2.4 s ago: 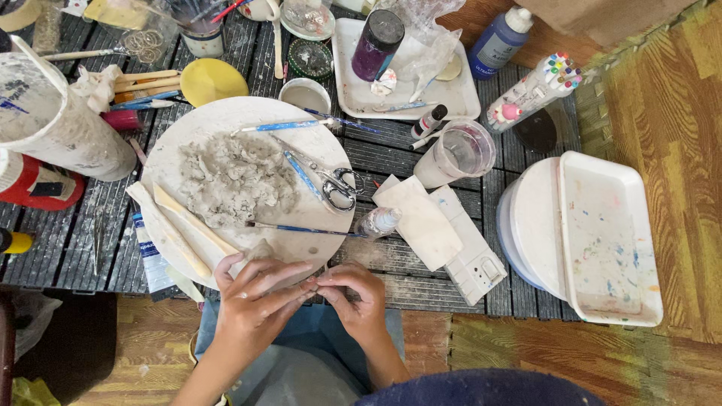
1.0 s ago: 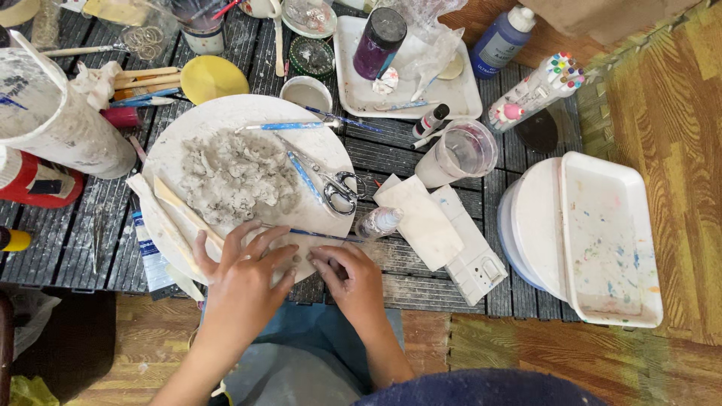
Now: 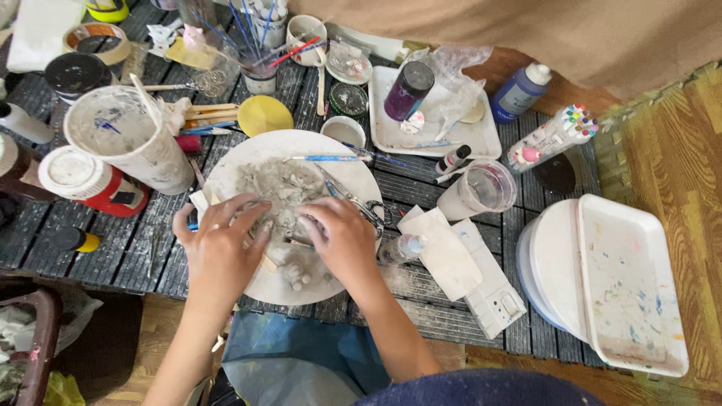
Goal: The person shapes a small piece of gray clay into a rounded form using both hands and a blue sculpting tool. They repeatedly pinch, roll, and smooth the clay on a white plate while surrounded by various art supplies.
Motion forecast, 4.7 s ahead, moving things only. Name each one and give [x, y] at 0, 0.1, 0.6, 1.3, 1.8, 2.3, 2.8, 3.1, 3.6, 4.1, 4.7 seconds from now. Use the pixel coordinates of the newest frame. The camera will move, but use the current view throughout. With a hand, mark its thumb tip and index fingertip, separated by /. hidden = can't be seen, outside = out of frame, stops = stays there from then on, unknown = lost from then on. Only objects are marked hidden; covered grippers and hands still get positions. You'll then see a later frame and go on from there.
small piece of gray clay: hidden hidden hidden hidden [334, 271] [352, 314] hidden hidden hidden [333, 289] [316, 294]
left hand: [268, 230]/[267, 209] [266, 231]/[267, 209] [262, 223]/[258, 202] [250, 208]/[245, 204] [317, 291]/[315, 278] [347, 314]/[343, 292] [324, 285]/[327, 267] [328, 284]/[334, 271] [290, 266]/[293, 253] [295, 269]/[294, 258] [289, 271]/[291, 259]
right hand: [302, 220]/[304, 211] [287, 217]/[288, 206] [299, 203]/[300, 196] [298, 210]/[295, 201] [345, 274]/[342, 263] [365, 314]/[362, 308] [374, 314]/[378, 309] [373, 303]/[370, 295] [367, 307]/[365, 297] [333, 299]/[336, 283] [323, 303]/[326, 286]

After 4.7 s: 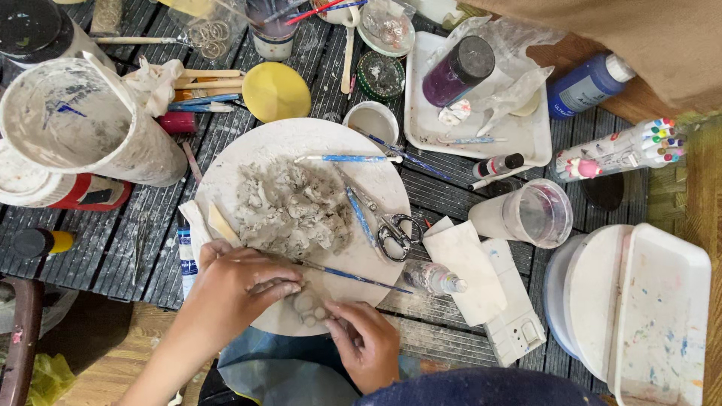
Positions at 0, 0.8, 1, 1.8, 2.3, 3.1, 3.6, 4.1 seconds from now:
small piece of gray clay: [320, 312] [345, 300] [351, 297] hidden hidden hidden hidden hidden
left hand: [292, 293]/[294, 277] [334, 317]/[339, 301] [325, 317]/[330, 299] [339, 306]/[350, 293] [231, 234]/[227, 227] [261, 219]/[259, 200] [258, 226]/[258, 201] [266, 267]/[258, 240]
right hand: [328, 322]/[332, 305] [365, 298]/[365, 289] [359, 298]/[362, 287] [367, 292]/[374, 277] [355, 271]/[360, 267] [306, 225]/[298, 212] [291, 223]/[295, 220] [346, 242]/[347, 226]

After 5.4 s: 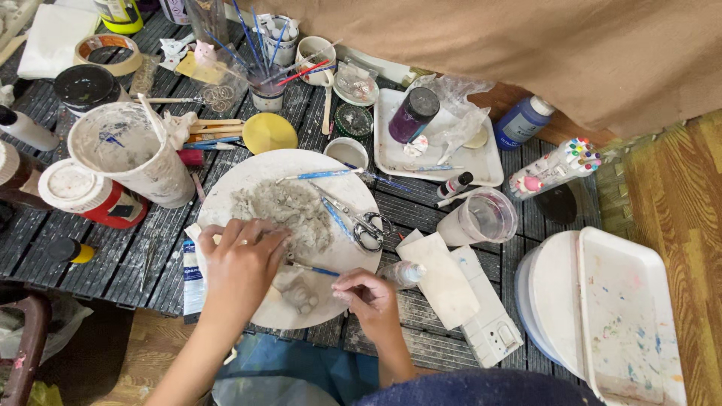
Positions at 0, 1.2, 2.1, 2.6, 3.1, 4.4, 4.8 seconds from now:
small piece of gray clay: [336, 293] [336, 295] [336, 301] [348, 312] [354, 315] [350, 315] [344, 312]
left hand: [282, 246]/[283, 234] [327, 310]/[326, 296] [328, 318]/[324, 298] [290, 312]/[285, 293] [290, 313]/[286, 298] [344, 333]/[346, 315] [333, 326]/[345, 311]
right hand: [337, 293]/[340, 288] [341, 294]/[341, 283] [346, 302]/[342, 295] [349, 309]/[360, 301] [355, 317]/[367, 306] [357, 314]/[354, 314] [347, 317]/[347, 310]

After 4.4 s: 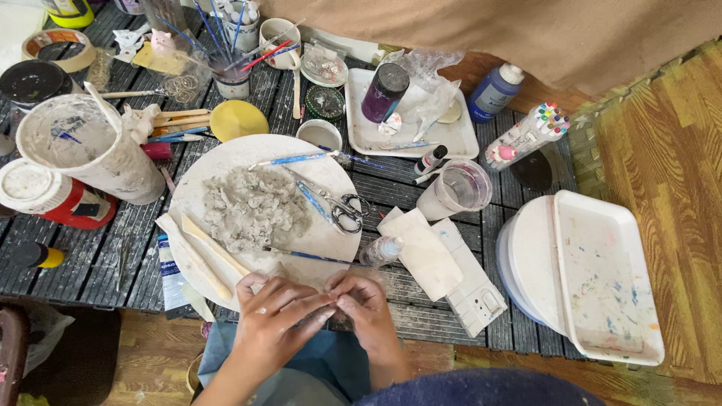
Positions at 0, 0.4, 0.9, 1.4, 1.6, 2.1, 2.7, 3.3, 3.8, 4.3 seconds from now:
small piece of gray clay: [333, 298] [326, 295] [325, 298] [322, 299] [323, 301] [322, 300] [322, 299] [317, 294] [320, 292] [317, 299]
left hand: [326, 315]/[327, 296] [316, 309]/[325, 292] [314, 310]/[322, 293] [312, 311]/[319, 296] [314, 312]/[317, 296] [311, 311]/[315, 294] [311, 312]/[313, 293] [313, 302]/[311, 287] [311, 308]/[312, 290] [307, 313]/[311, 298]
right hand: [340, 297]/[338, 297] [331, 300]/[330, 293] [330, 302]/[327, 296] [327, 302]/[325, 298] [327, 305]/[325, 300] [329, 302]/[331, 294] [328, 300]/[331, 298] [326, 291]/[324, 282] [327, 295]/[323, 286] [322, 300]/[320, 296]

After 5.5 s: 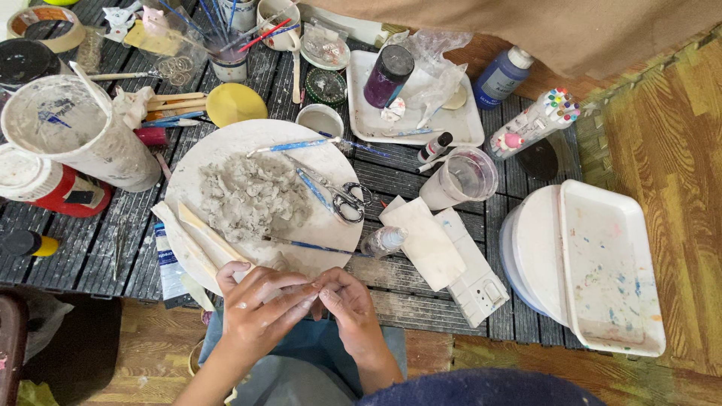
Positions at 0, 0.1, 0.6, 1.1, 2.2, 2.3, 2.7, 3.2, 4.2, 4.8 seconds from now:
left hand: [314, 301]/[314, 286] [312, 300]/[314, 289] [311, 302]/[312, 288] [311, 304]/[314, 291] [312, 302]/[314, 289] [313, 302]/[314, 287] [311, 300]/[308, 287] [312, 302]/[310, 291] [265, 284]/[266, 274] [268, 276]/[268, 265]
right hand: [324, 289]/[317, 289] [325, 289]/[320, 291] [324, 292]/[319, 289] [324, 293]/[318, 289] [324, 290]/[319, 287] [326, 292]/[319, 288] [323, 293]/[321, 287] [325, 293]/[326, 286] [290, 300]/[303, 263] [279, 305]/[294, 254]

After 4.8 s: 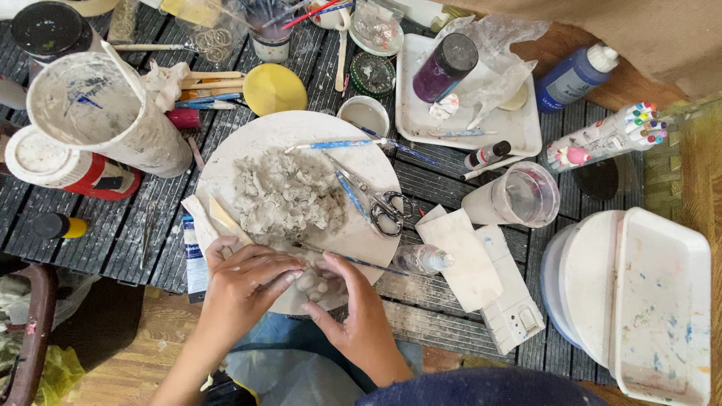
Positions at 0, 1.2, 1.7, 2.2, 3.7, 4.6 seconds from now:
blue sculpting tool: [351, 195] [351, 195] [351, 195] [351, 195] [351, 195] [401, 279]
left hand: [297, 276]/[297, 265] [307, 290]/[309, 281] [310, 292]/[308, 275] [306, 298]/[307, 275] [328, 312]/[319, 265] [319, 298]/[313, 259]
right hand: [306, 308]/[326, 255] [317, 310]/[338, 297] [317, 310]/[335, 300] [316, 310]/[333, 302] [350, 291]/[357, 275] [379, 270]/[388, 264]

